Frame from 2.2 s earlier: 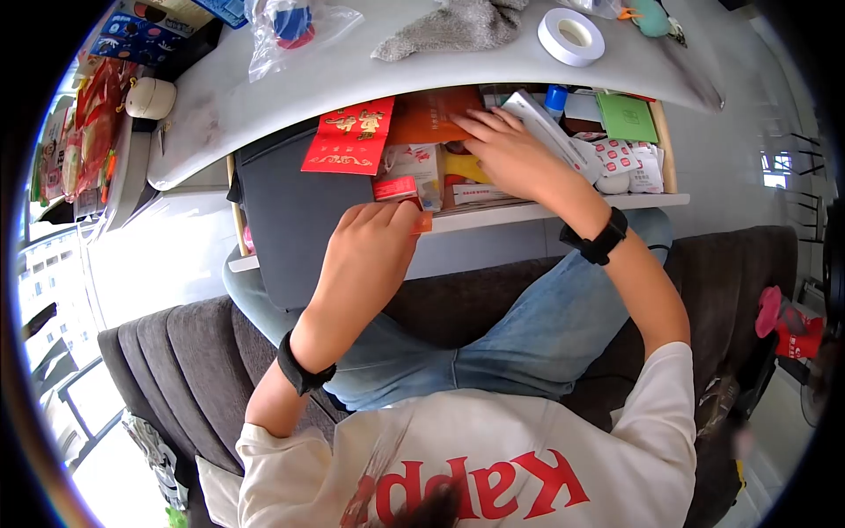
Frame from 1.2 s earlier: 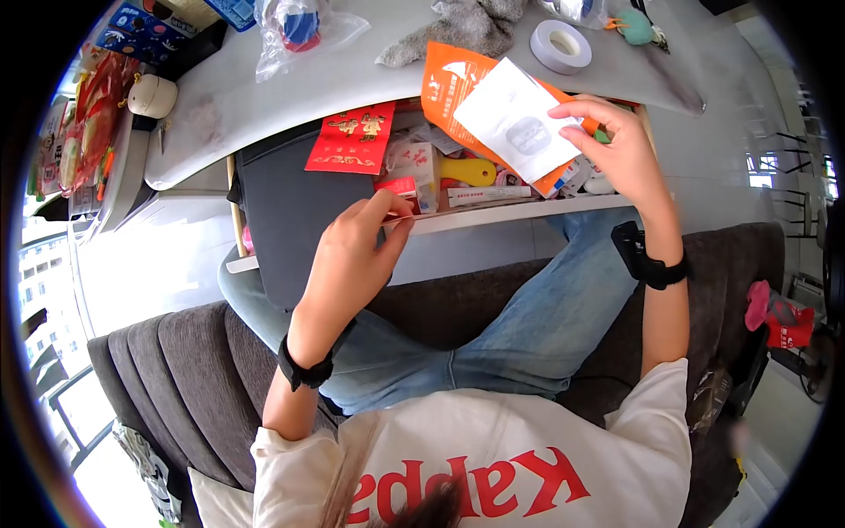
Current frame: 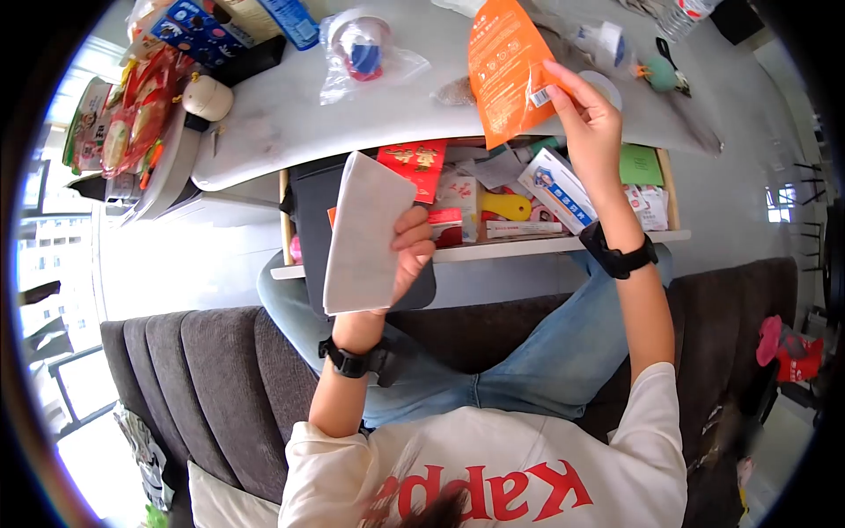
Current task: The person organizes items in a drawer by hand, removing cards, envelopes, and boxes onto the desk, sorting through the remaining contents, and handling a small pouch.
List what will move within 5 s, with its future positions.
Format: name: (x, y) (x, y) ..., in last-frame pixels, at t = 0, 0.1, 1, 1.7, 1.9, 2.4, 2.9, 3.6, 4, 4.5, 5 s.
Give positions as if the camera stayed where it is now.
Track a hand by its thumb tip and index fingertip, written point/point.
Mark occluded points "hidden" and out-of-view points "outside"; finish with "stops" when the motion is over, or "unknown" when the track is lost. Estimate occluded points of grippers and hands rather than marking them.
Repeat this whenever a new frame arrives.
orange foil packet: (510, 71) (497, 61) (476, 94) stops
white folded booklet: (367, 234) (367, 239) (401, 242) (400, 218) (426, 232) (490, 265) (518, 261) (515, 266) (517, 267) (507, 266) (500, 268)
orange QR code card: (333, 216) (332, 221) (379, 224) (382, 207) (412, 208) (485, 256) (505, 284) (501, 293) (502, 295) (497, 292) hidden
plain white paper card: hidden hidden hidden (541, 165) (523, 167) (558, 154) (581, 161) (544, 182) stops
left hand: (338, 202)/(385, 210) (342, 206)/(388, 213) (378, 217)/(399, 209) (371, 206)/(390, 202) (389, 207)/(405, 197) (462, 244)/(462, 240) (481, 273)/(489, 266) (482, 285)/(491, 283) (483, 286)/(490, 283) (482, 293)/(487, 289) (477, 291)/(487, 288)
right hand: (551, 88)/(545, 62) (535, 82)/(533, 51) (505, 206)/(494, 183) (569, 175)/(579, 161) (527, 190)/(529, 172) (530, 195)/(521, 184) (538, 201)/(525, 184) (478, 202)/(459, 172) (481, 206)/(455, 182) (529, 221)/(515, 212) (535, 230)/(532, 231)

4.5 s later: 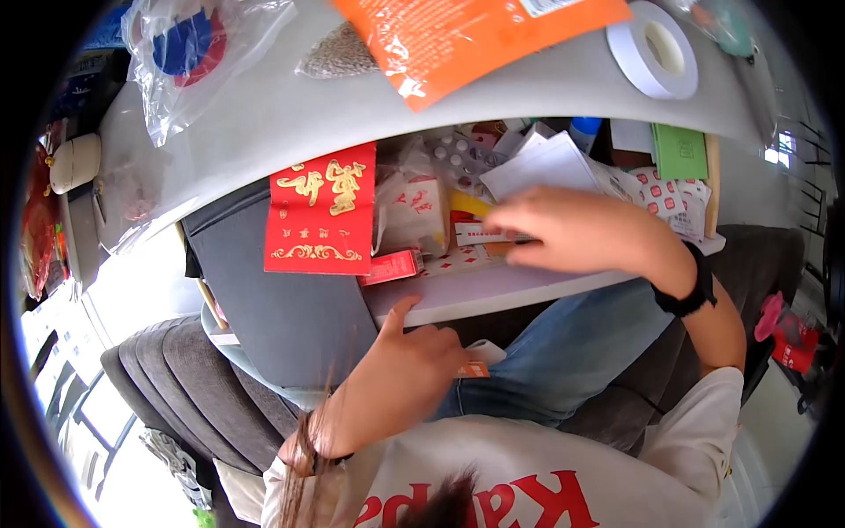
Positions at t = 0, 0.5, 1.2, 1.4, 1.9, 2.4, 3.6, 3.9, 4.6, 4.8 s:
white folded booklet: (483, 352) (478, 349) (481, 347) (482, 348) (487, 342) (492, 337) (500, 455) (499, 458) (504, 439) (506, 445)
orange QR code card: (471, 368) hidden hidden hidden (477, 360) hidden (524, 445) (504, 431) (505, 423) (508, 430)
orange QR code card: hidden (503, 247) (512, 226) (514, 238) (526, 254) (547, 264) (523, 427) (502, 427) (506, 421) (509, 428)
diamond-suit playing card: hidden hidden hidden hidden (512, 266) (510, 244) (500, 250) stops
left hand: (451, 369)/(458, 365) (445, 367)/(458, 359) (440, 367)/(464, 354) (442, 368)/(462, 361) (447, 365)/(459, 356) (449, 358)/(462, 349) (465, 427)/(476, 409) (457, 441)/(474, 419) (461, 429)/(474, 413) (470, 443)/(482, 419)
right hand: (522, 253)/(500, 231) (530, 251)/(524, 247) (527, 229)/(513, 219) (538, 238)/(525, 229) (562, 260)/(559, 249) (583, 272)/(584, 270) (550, 439)/(542, 452) (523, 439)/(506, 441) (527, 424)/(527, 425) (529, 424)/(531, 430)

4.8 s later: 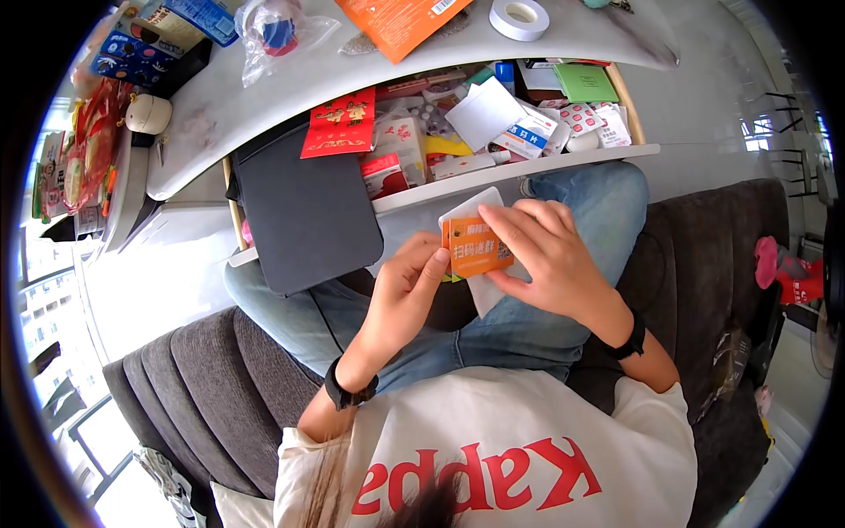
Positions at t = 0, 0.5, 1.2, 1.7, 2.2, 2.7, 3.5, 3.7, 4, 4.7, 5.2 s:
white folded booklet: (483, 271) (501, 284) (495, 281) (486, 267) (479, 239) (481, 219) (482, 219) (485, 226) (488, 223) (479, 212) (480, 213)
orange QR code card: (479, 247) (534, 235) (501, 233) (490, 222) (492, 230) (473, 236) hidden hidden hidden hidden hidden
orange QR code card: (479, 244) (537, 234) (503, 231) (490, 221) (492, 230) (473, 236) hidden hidden hidden hidden hidden
blue and white medicine box: (527, 136) (527, 136) (527, 136) (527, 136) (527, 136) (527, 136) (527, 136) (527, 136) (527, 136) (527, 136) (509, 116)
left hand: (445, 254)/(458, 254) (445, 252)/(471, 249) (452, 247)/(455, 252) (443, 234)/(449, 239) (467, 250)/(476, 235) (459, 253)/(471, 229) (457, 253)/(474, 226) (463, 258)/(480, 231) (466, 254)/(483, 228) (456, 243)/(472, 218) (456, 243)/(471, 222)
right hand: (506, 266)/(487, 207) (522, 278)/(540, 169) (511, 276)/(534, 184) (509, 260)/(514, 186) (500, 279)/(482, 243) (464, 286)/(445, 217) (473, 168)/(452, 156) (472, 162)/(455, 154) (489, 145)/(478, 152) (442, 182)/(428, 188) (456, 143)/(445, 135)

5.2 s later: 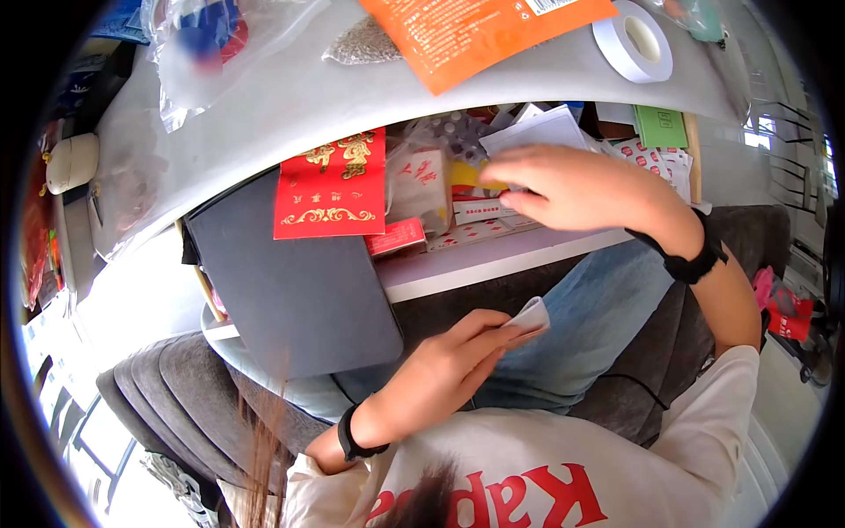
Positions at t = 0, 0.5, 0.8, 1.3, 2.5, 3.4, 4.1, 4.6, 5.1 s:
white folded booklet: (529, 317) (508, 308) (520, 289) (531, 262) stops
orange QR code card: hidden (502, 332) (512, 315) (528, 291) stops
orange QR code card: hidden (502, 332) (512, 315) (528, 291) stops
plain white paper card: (535, 135) (573, 146) (585, 168) (588, 172) hidden (592, 198) stops
silver pill blister pack: (461, 135) (466, 135) (467, 171) (477, 207) (488, 218) (505, 214) stops
blue and white medicine box: (567, 151) (548, 120) (550, 140) (553, 137) (546, 138) hidden (554, 121) (555, 124) (551, 131)
left hand: (497, 354)/(518, 329) (474, 350)/(497, 322) (484, 333)/(502, 303) (493, 301)/(514, 274) (499, 300)/(523, 278) (494, 299)/(513, 278) stops
right hand: (505, 205)/(486, 179) (503, 185)/(469, 156) (505, 214)/(479, 187) (493, 212)/(476, 189) (500, 212)/(506, 216) (531, 138)/(510, 115) (488, 135)/(473, 121) (486, 166)/(476, 127) (467, 151)/(461, 125)

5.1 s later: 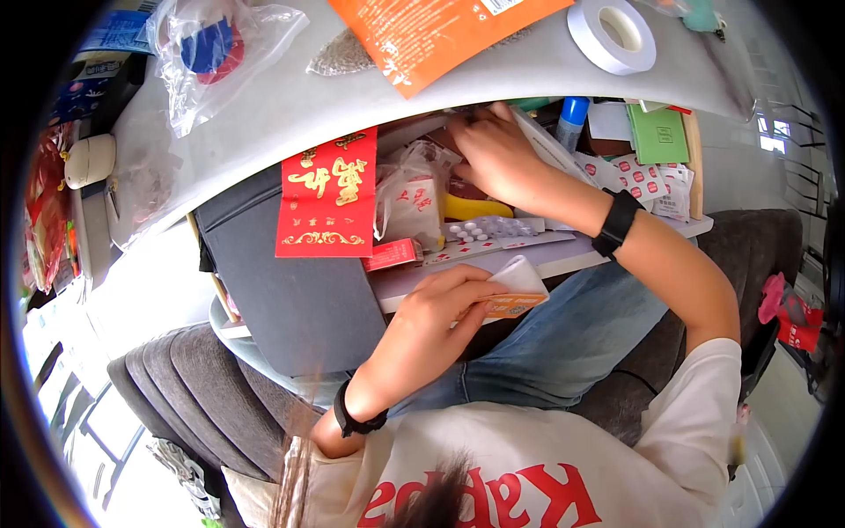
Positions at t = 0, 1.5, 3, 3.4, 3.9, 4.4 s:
white folded booklet: (518, 279) (510, 286) (324, 283) (327, 314) (368, 447) (217, 369)
orange QR code card: (512, 305) (510, 309) (326, 251) (337, 284) (361, 454) (221, 385)
orange QR code card: (512, 305) (510, 309) (326, 251) (337, 284) (361, 454) (221, 385)
bright red envelope with gold characters: (326, 195) (326, 195) (326, 195) (340, 198) (325, 336) (417, 275)
dark red horse-print envelope pack: (456, 152) (494, 165) (430, 290) (438, 263) (397, 341) (505, 276)
blue and white medicine box: (548, 145) hidden (594, 162) stops
left hand: (482, 306)/(499, 288) (487, 311)/(496, 294) (290, 246)/(305, 212) (317, 277)/(329, 240) (345, 435)/(339, 401) (186, 366)/(156, 315)
right hand: (465, 164)/(459, 139) (538, 142)/(533, 129) (477, 329)/(463, 305) (477, 307)/(465, 283) (446, 380)/(425, 369) (553, 330)/(535, 289)

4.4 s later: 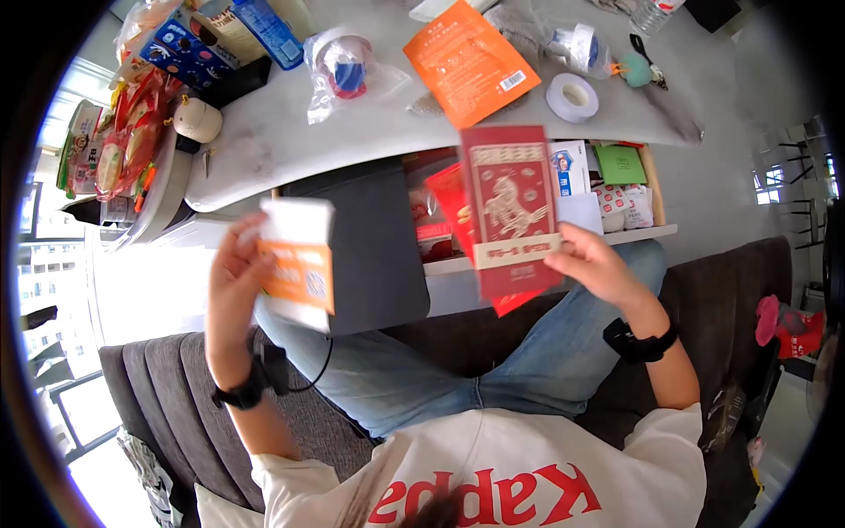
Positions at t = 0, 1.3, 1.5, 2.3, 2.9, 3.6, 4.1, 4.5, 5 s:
white folded booklet: (298, 261) (272, 129) (269, 145) stops
orange QR code card: (296, 275) (278, 144) (270, 146) stops
orange QR code card: (296, 275) (278, 144) (270, 146) stops
bright red envelope with gold characters: (459, 218) (605, 94) (602, 95) (602, 95) (602, 95) (602, 95) (602, 95) hidden hidden
dark red horse-print envelope pack: (511, 211) (633, 116) (632, 118) (632, 118) (632, 118) hidden hidden hidden hidden
black tablet sleeve: (362, 246) (362, 246) (362, 246) (356, 250) (376, 271) (630, 158) (654, 143) (626, 99) (612, 97)
white-fronted wooden drawer: (456, 265) (456, 265) (456, 265) (456, 265) (456, 265) (456, 265) (475, 252) (461, 253) (453, 256)
left hand: (269, 255)/(262, 213) (260, 143)/(242, 123) (246, 144)/(227, 125) (300, 256)/(279, 232) (318, 302)/(310, 276) (580, 248)/(551, 178) (447, 276)/(421, 247) (448, 284)/(426, 259) (444, 286)/(426, 259)
right hand: (546, 256)/(532, 235) (663, 150)/(667, 144) (668, 161)/(683, 154) (430, 289)/(416, 251) (472, 313)/(466, 254) (667, 246)/(648, 233) (693, 198)/(685, 206) (667, 152)/(656, 159) (456, 203)/(456, 172)

